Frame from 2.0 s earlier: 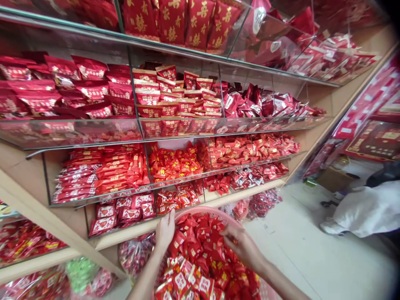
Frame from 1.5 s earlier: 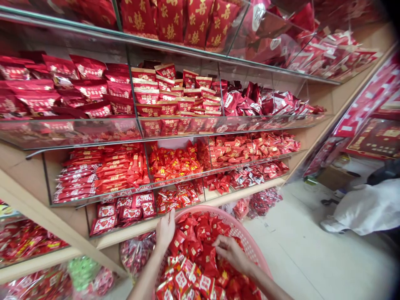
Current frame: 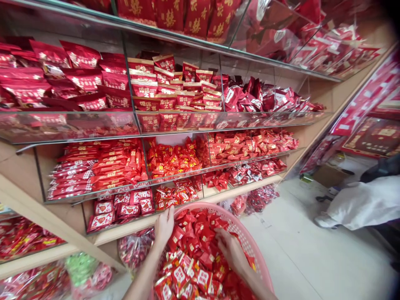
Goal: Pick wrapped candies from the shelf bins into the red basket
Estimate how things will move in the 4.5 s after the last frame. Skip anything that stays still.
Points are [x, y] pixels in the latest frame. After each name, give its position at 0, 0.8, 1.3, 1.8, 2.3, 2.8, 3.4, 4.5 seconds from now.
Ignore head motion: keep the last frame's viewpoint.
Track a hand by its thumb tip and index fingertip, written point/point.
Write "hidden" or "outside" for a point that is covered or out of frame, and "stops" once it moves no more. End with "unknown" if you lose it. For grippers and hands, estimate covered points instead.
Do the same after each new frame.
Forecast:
pink plastic basket of candies: [208, 258] [206, 249] [205, 241] [205, 241] [208, 246] [205, 247] stops
right hand: [220, 240]/[214, 232] [221, 184]/[221, 177] [217, 187]/[218, 175] [216, 182]/[215, 180] [222, 198]/[219, 192] [214, 224]/[209, 216] [219, 225]/[210, 219] [223, 221]/[214, 213]

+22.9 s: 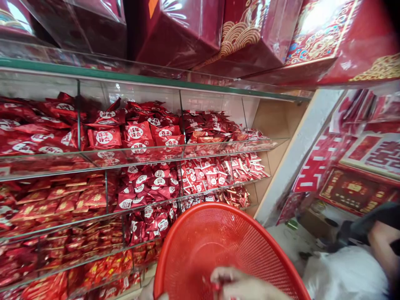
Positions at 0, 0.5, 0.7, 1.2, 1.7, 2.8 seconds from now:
red plastic basket: hidden hidden hidden [230, 276] [228, 291] outside
handful of red-and-white wrapped candies: [217, 288] [210, 168] [206, 169] hidden hidden hidden
right hand: [221, 286]/[215, 274] [207, 162]/[210, 163] [201, 161]/[210, 160] outside/[195, 272] outside outside

